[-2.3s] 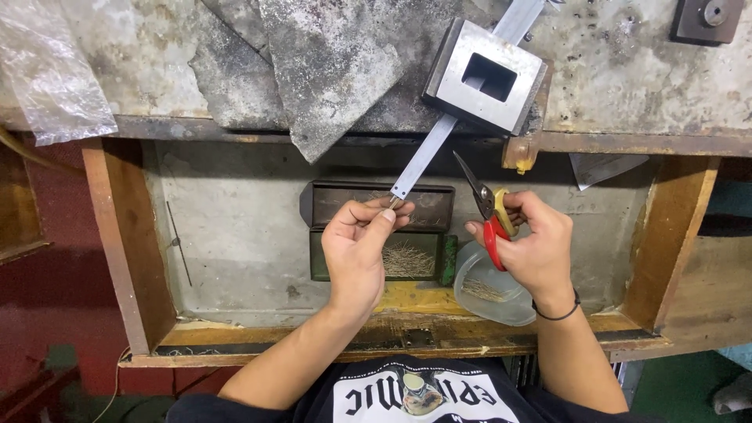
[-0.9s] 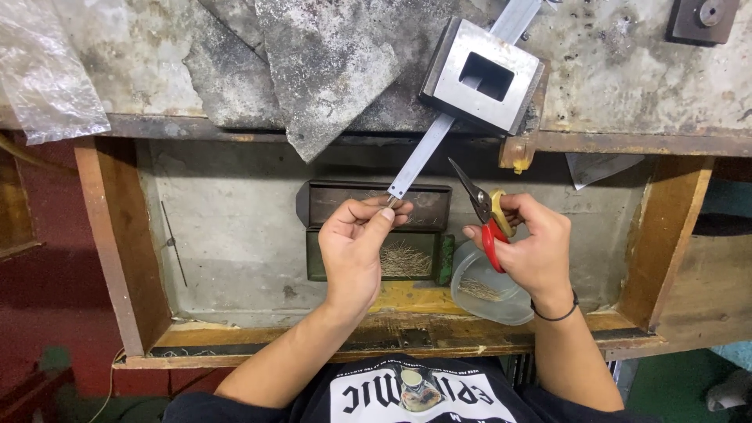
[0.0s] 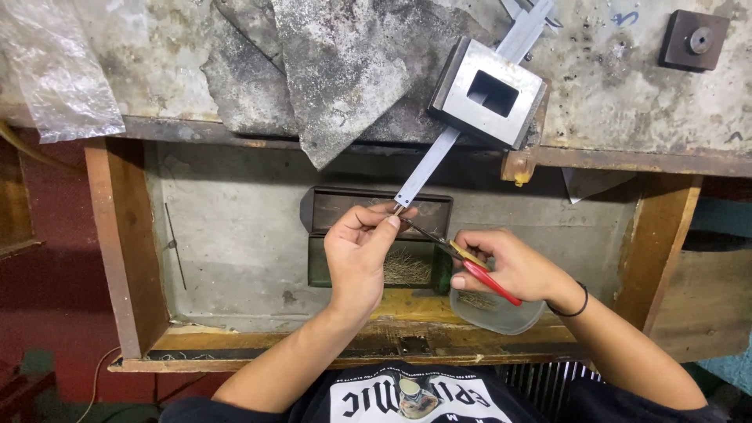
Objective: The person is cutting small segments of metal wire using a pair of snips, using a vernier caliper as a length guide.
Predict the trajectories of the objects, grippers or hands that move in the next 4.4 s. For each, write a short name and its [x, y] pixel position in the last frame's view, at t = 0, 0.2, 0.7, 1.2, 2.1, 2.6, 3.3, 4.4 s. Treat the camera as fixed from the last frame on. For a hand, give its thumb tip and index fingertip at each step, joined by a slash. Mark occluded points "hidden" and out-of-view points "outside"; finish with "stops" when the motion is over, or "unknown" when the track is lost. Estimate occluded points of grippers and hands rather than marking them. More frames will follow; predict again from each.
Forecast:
snips with red and yellow handles: [458, 253] [453, 251] [449, 245] [447, 247] [441, 271] [444, 268] [507, 271] [606, 242]
small bunch of thin wires: [397, 211] [397, 212] [395, 212] [394, 212] [395, 240] [386, 245] hidden hidden
left hand: [397, 218]/[392, 221] [396, 219]/[392, 221] [395, 219]/[391, 220] [394, 220]/[390, 223] [398, 245]/[388, 250] [387, 249]/[382, 253] [392, 282]/[394, 272] [487, 297]/[480, 302]
right hand: [450, 285]/[463, 269] [443, 279]/[456, 267] [437, 274]/[447, 262] [432, 272]/[447, 262] [431, 290]/[451, 294] [433, 287]/[459, 291] [495, 296]/[543, 287] [572, 251]/[592, 259]

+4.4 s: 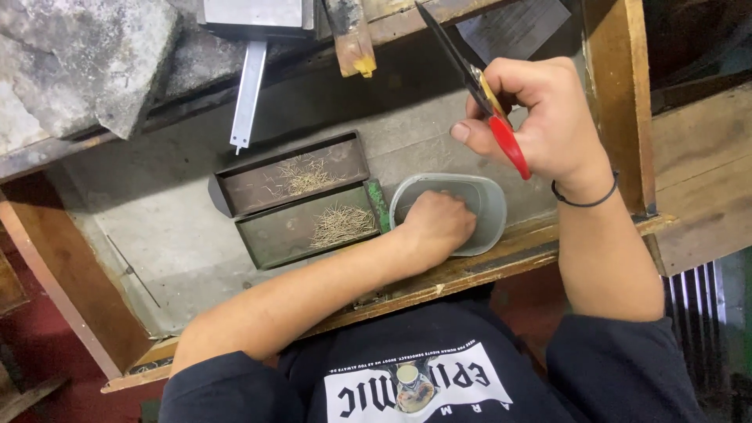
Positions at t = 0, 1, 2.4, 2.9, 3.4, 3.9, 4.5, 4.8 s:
snips with red and yellow handles: [484, 96] [425, 173] [335, 169] [328, 233] [318, 234] [314, 238] [311, 237] [322, 230]
small bunch of thin wires: hidden [373, 213] [311, 202] [304, 208] [296, 207] stops
left hand: [458, 226]/[454, 234] [370, 220]/[369, 212] [312, 212]/[298, 177] [295, 206]/[278, 156] [294, 205]/[276, 151] [295, 204]/[278, 151] [293, 200]/[272, 144] [296, 201]/[274, 144]
right hand: [451, 125]/[482, 124] [385, 196]/[402, 174] [312, 199]/[318, 185] [298, 239]/[312, 212] [286, 230]/[308, 210] [282, 224]/[304, 214] [280, 226]/[296, 216] [291, 220]/[305, 211]

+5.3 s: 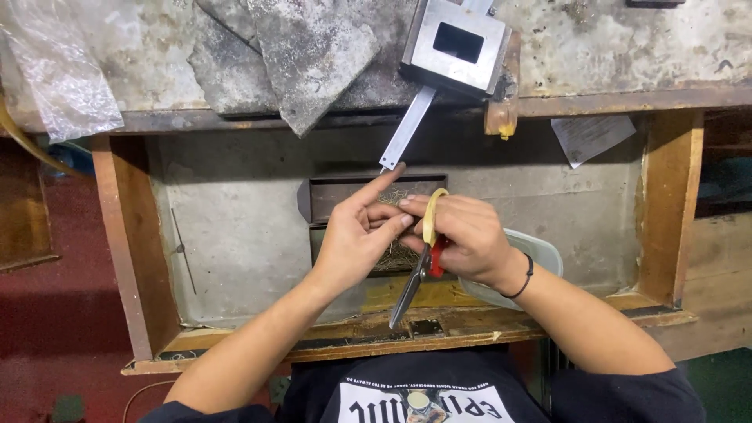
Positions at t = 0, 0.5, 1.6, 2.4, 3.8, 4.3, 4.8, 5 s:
snips with red and yellow handles: [425, 255] [427, 256] [435, 263] [434, 259] [449, 260] [454, 264] [464, 263] [464, 262]
small bunch of thin wires: [410, 220] [412, 221] [416, 225] [414, 223] [429, 218] [430, 219] [438, 217] [439, 219]
left hand: [409, 221]/[402, 166] [411, 223]/[409, 177] [414, 229]/[406, 196] [415, 224]/[414, 215] unknown
right hand: [399, 237]/[416, 233] [404, 235]/[420, 235] [408, 238]/[426, 237] [408, 235]/[426, 235] [425, 230]/[447, 234] [427, 230]/[449, 234] [432, 228]/[457, 235] [436, 234]/[461, 236]

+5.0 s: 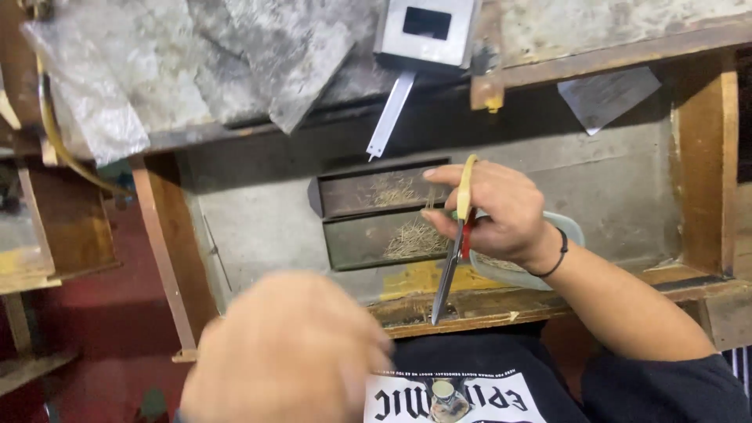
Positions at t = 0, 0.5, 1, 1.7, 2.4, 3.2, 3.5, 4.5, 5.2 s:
snips with red and yellow handles: [458, 236] [437, 244] [433, 243] [425, 240] [425, 240] [458, 188] [460, 185] [457, 189] [458, 179]
small bunch of thin wires: [430, 196] [413, 210] [408, 207] [407, 207] [408, 206] [416, 210] stops
left hand: [336, 228]/[336, 277] [416, 216]/[424, 206] [412, 214]/[410, 203] [410, 210]/[414, 200] [409, 209]/[412, 200] [415, 220]/[416, 216] [417, 221]/[417, 218] [420, 215]/[418, 214] [418, 215]/[417, 215]
right hand: [428, 211]/[454, 211] [408, 222]/[429, 223] [405, 221]/[425, 220] [400, 216]/[419, 218] [400, 219]/[419, 219] [423, 203]/[436, 195] stops

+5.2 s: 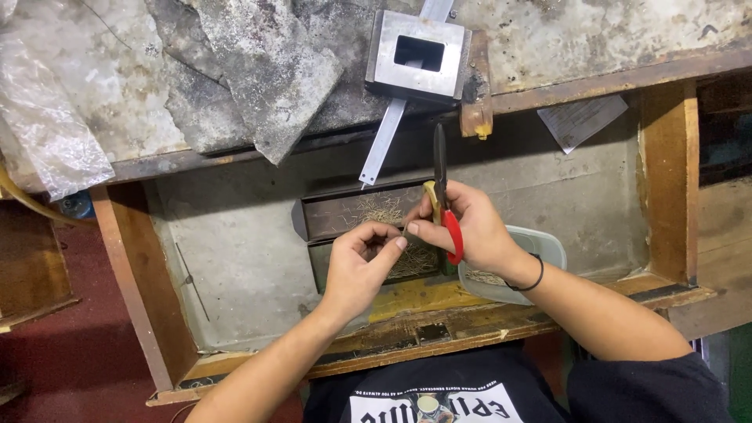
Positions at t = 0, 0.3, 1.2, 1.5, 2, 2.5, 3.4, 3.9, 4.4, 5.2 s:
snips with red and yellow handles: [443, 202] [444, 209] [446, 211] [448, 208] [462, 188] [463, 186] [449, 194] [455, 206] [449, 224] [437, 220]
small bunch of thin wires: [404, 234] [404, 235] [405, 235] [403, 233] [370, 201] [368, 195] stops
left hand: [404, 239]/[403, 239] [405, 239]/[403, 236] [408, 242]/[404, 241] [404, 239]/[402, 240] [374, 209]/[368, 217] [372, 205]/[365, 211] [373, 203]/[366, 206] stops
right hand: [409, 228]/[423, 217] [408, 231]/[423, 220] [408, 230]/[422, 221] [406, 229]/[421, 219] [419, 207]/[435, 198] [421, 202]/[437, 194] [438, 214]/[453, 201] [443, 229]/[453, 220] [448, 255]/[461, 241] [428, 249]/[441, 238]

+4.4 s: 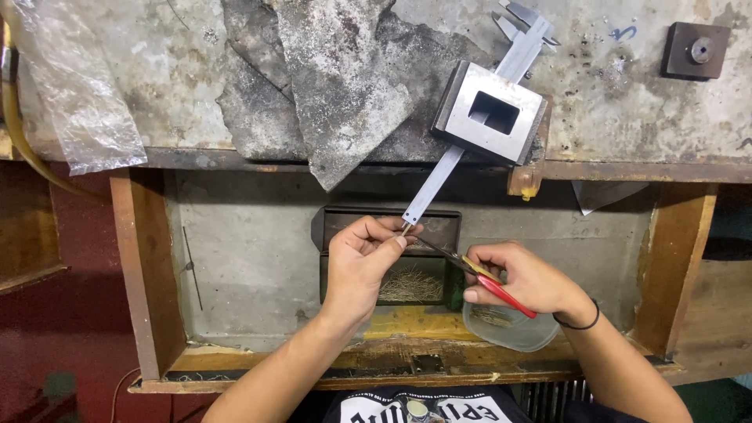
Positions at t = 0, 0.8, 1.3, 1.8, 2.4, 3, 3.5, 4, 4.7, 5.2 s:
snips with red and yellow handles: [468, 268] [459, 263] [453, 263] [454, 269] [452, 275] [456, 271] [469, 263] [499, 260] [505, 245] [509, 243]
small bunch of thin wires: [405, 231] [403, 231] [401, 232] [402, 241] [404, 253] [395, 261] [389, 259] hidden hidden hidden
left hand: [406, 240]/[400, 242] [405, 241]/[401, 241] [403, 241]/[399, 242] [407, 251]/[401, 253] [408, 260]/[398, 267] [395, 265]/[390, 271] [391, 266]/[388, 266] [414, 296]/[418, 290] [495, 307]/[496, 318] [496, 326]/[499, 320]
right hand: [462, 299]/[476, 287] [446, 291]/[458, 281] [439, 288]/[451, 279] [446, 294]/[461, 290] [450, 302]/[467, 299] [456, 295]/[482, 292] [471, 286]/[495, 286] [504, 285]/[522, 278] [522, 268]/[519, 246] [524, 269]/[523, 241]

